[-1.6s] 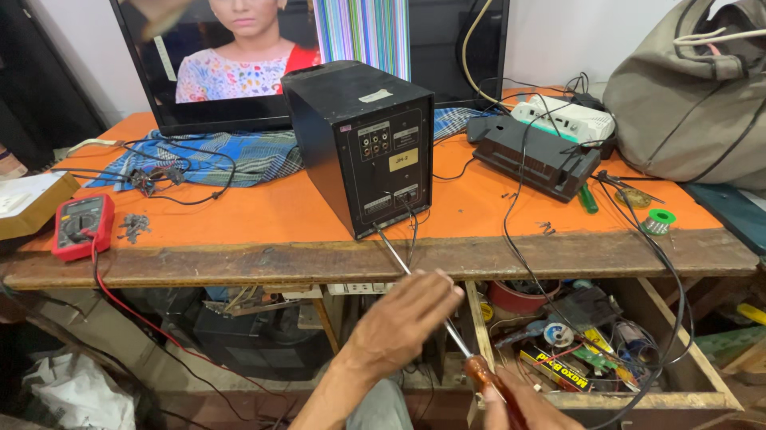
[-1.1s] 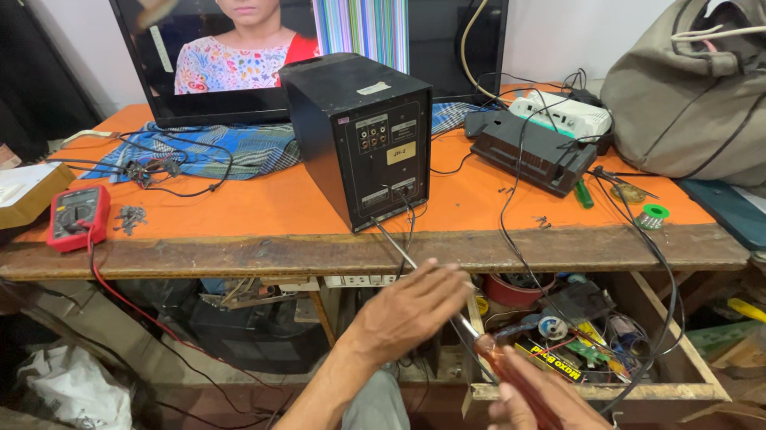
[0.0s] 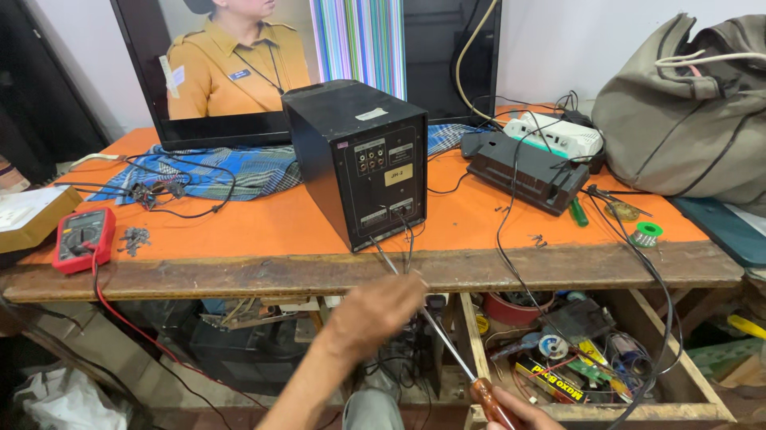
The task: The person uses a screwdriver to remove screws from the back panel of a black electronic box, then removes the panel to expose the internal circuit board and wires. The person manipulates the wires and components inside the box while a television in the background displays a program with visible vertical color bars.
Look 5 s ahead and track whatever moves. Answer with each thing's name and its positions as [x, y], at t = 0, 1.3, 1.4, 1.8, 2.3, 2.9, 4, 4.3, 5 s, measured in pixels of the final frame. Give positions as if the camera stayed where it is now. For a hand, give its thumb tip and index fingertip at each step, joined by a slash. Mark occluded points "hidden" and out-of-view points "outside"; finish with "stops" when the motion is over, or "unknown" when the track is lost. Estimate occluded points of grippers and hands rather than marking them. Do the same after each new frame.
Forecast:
long screwdriver with red-orange handle: [454, 349] [617, 354] [566, 348] [489, 322] [486, 316] [484, 313] [498, 315] [496, 320] [539, 336]
left hand: [399, 299]/[414, 287] [507, 248]/[517, 232] [477, 247]/[476, 229] [440, 265]/[445, 246] [434, 264]/[438, 243] [435, 266]/[445, 249] [467, 286]/[473, 277] [468, 294]/[479, 280] [425, 234]/[422, 233]
right hand: [491, 424]/[481, 385] [559, 425]/[547, 400] [557, 419]/[544, 393] [533, 377]/[530, 362] [530, 364]/[525, 352] [514, 369]/[508, 346] [550, 367]/[543, 344] [551, 366]/[546, 349] [598, 407]/[597, 380]

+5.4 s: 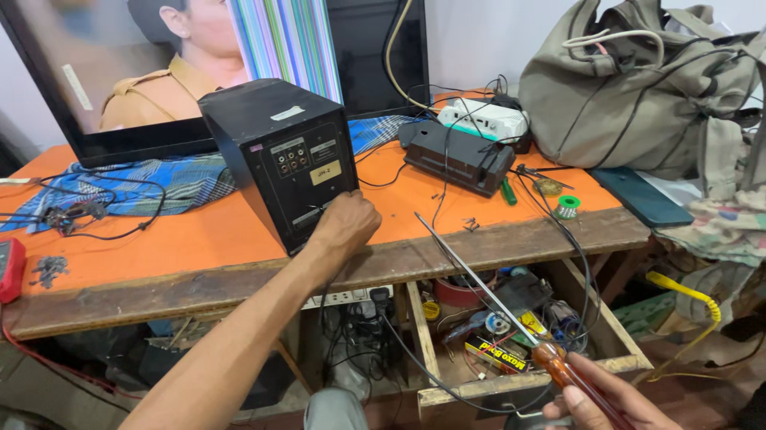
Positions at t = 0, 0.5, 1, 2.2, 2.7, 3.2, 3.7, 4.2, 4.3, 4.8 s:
long screwdriver with red-orange handle: [510, 314] [563, 310] [448, 336] [383, 332] [383, 330] [379, 335] [390, 332] [387, 340] [388, 336] [463, 346]
left hand: [361, 223]/[354, 224] [430, 233]/[434, 232] [332, 258]/[312, 245] [292, 249]/[257, 223] [293, 259]/[266, 229] [346, 310]/[358, 286] [345, 301]/[347, 291] [332, 293]/[335, 283] [308, 273]/[314, 260] [282, 261]/[287, 249]
right hand: [574, 395]/[577, 361] [626, 397]/[633, 371] [491, 405]/[488, 374] [451, 381]/[430, 377] [433, 383]/[427, 352] [425, 401]/[434, 365] [451, 394]/[455, 357] [435, 395]/[429, 356] [433, 399]/[429, 368] [533, 396]/[527, 387]

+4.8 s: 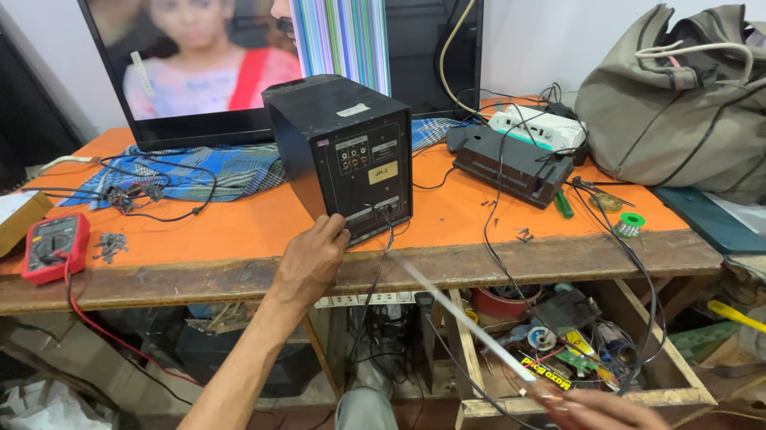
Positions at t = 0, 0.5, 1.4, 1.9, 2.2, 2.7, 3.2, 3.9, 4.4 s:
long screwdriver with red-orange handle: [500, 352] [613, 284] [551, 228] stops
black back panel with attached circuit board: [366, 178] [372, 180] [370, 192] [373, 192] [376, 195] [397, 208] [413, 209] [418, 210] [456, 220]
left hand: [334, 251]/[340, 239] [345, 255]/[347, 245] [352, 253]/[345, 253] [358, 258]/[344, 265] [358, 258]/[344, 267] [370, 274]/[359, 267] [400, 258]/[393, 250] [395, 260]/[385, 251] [396, 261]/[398, 244]
right hand: [574, 412]/[568, 401] [661, 348]/[668, 334] [422, 246]/[442, 171] [332, 220]/[416, 142] [330, 214]/[418, 142] [356, 240]/[447, 167] [421, 260]/[418, 249] [418, 275]/[421, 253] [503, 227]/[502, 226]

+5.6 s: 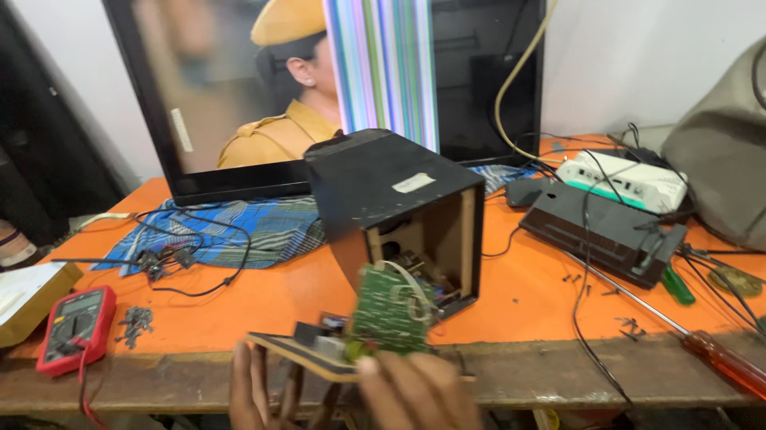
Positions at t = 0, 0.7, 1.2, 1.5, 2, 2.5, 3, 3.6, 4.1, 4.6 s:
black back panel with attached circuit board: [353, 358] [275, 337] [295, 348] [294, 346] [299, 342] [303, 343] [298, 340] [302, 355] [330, 373] [337, 370]
small blue circuit module with wires: [436, 293] [436, 293] [390, 325] [388, 322] [395, 317] [398, 312] [389, 323] [397, 319] [405, 314] [403, 314]
left hand: [233, 368]/[238, 348] [208, 326]/[229, 287] [218, 313]/[248, 275] [219, 317]/[247, 278] [220, 317]/[240, 279] [238, 325]/[236, 284] [236, 326]/[238, 281] [266, 342]/[255, 307] [274, 349]/[270, 329] [276, 343]/[280, 326]
right hand: [363, 397]/[372, 364] [343, 410]/[321, 373] [398, 348]/[402, 301] [400, 336]/[403, 306] [410, 326]/[409, 297] [416, 315]/[414, 286] [404, 337]/[410, 311] [409, 330]/[415, 301] [418, 322]/[422, 303] [418, 323]/[420, 309]

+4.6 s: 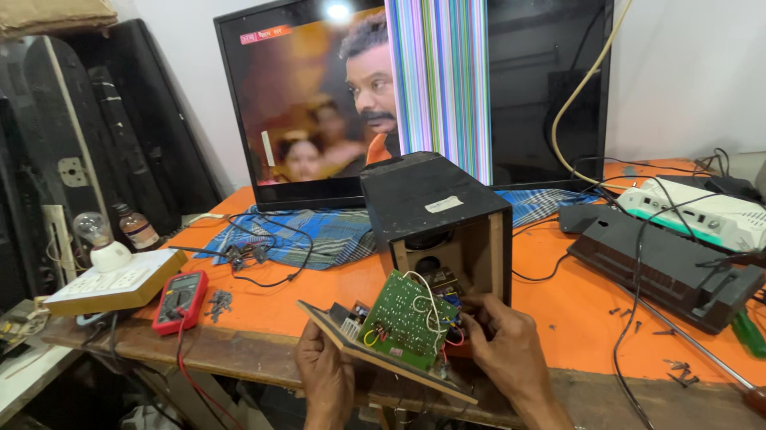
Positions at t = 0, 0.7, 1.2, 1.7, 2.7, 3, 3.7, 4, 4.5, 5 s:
black back panel with attached circuit board: [385, 355] [372, 334] [371, 334] [374, 334] [377, 335] [378, 336] [394, 341] [403, 349] [504, 346] [578, 346]
left hand: [334, 322]/[338, 309] [333, 310]/[340, 302] [332, 308]/[343, 301] [335, 309]/[342, 302] [339, 315]/[344, 308] [339, 314]/[343, 303] [349, 314]/[362, 308] [362, 331]/[371, 319] [435, 380]/[427, 364] [592, 346]/[571, 325]
right hand: [464, 318]/[468, 305] [459, 320]/[461, 309] [460, 323]/[459, 315] [474, 309]/[472, 313] [533, 290]/[505, 332] [523, 301]/[501, 335] [497, 328]/[498, 344] [564, 306]/[520, 325] [633, 318]/[577, 320] [564, 387]/[588, 368]

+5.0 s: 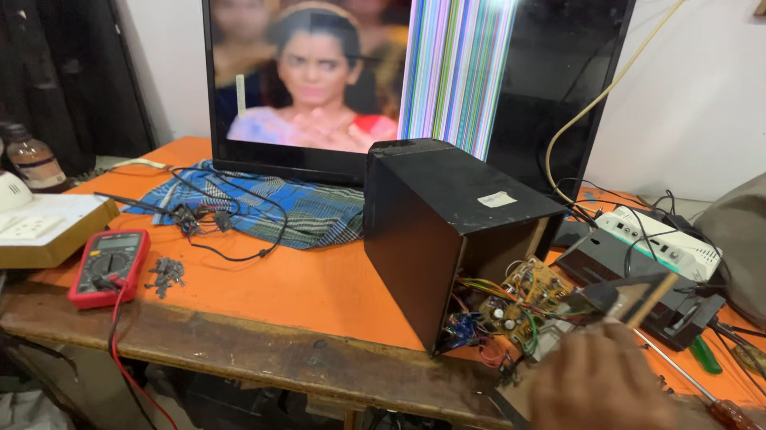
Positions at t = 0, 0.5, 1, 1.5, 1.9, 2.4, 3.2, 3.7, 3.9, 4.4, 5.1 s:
black back panel with attached circuit board: [586, 340] [586, 334] [586, 332] [592, 334] [589, 337] [584, 341] [577, 332] [577, 333] [585, 326] [579, 329] [391, 357]
small blue circuit module with wires: [462, 328] [462, 328] [462, 328] [475, 311] [473, 314] [471, 317] [468, 315] [475, 318] stops
left hand: [619, 342]/[597, 322] [616, 348]/[604, 318] [632, 355]/[622, 329] [491, 352]/[477, 321] [501, 319]/[497, 312] [455, 316]/[452, 319] [442, 319]/[440, 322] [500, 384]/[497, 370] [517, 388]/[513, 375] [496, 368]/[478, 369] [411, 362]/[396, 337]
right hand: [557, 378]/[579, 361] [578, 356]/[598, 359] [567, 350]/[587, 343] [620, 341]/[599, 328] [613, 333]/[588, 325] [607, 326]/[580, 328] [602, 316]/[575, 310] [649, 314]/[581, 298] [662, 311]/[586, 291] [651, 331]/[664, 295] [418, 410]/[425, 397]

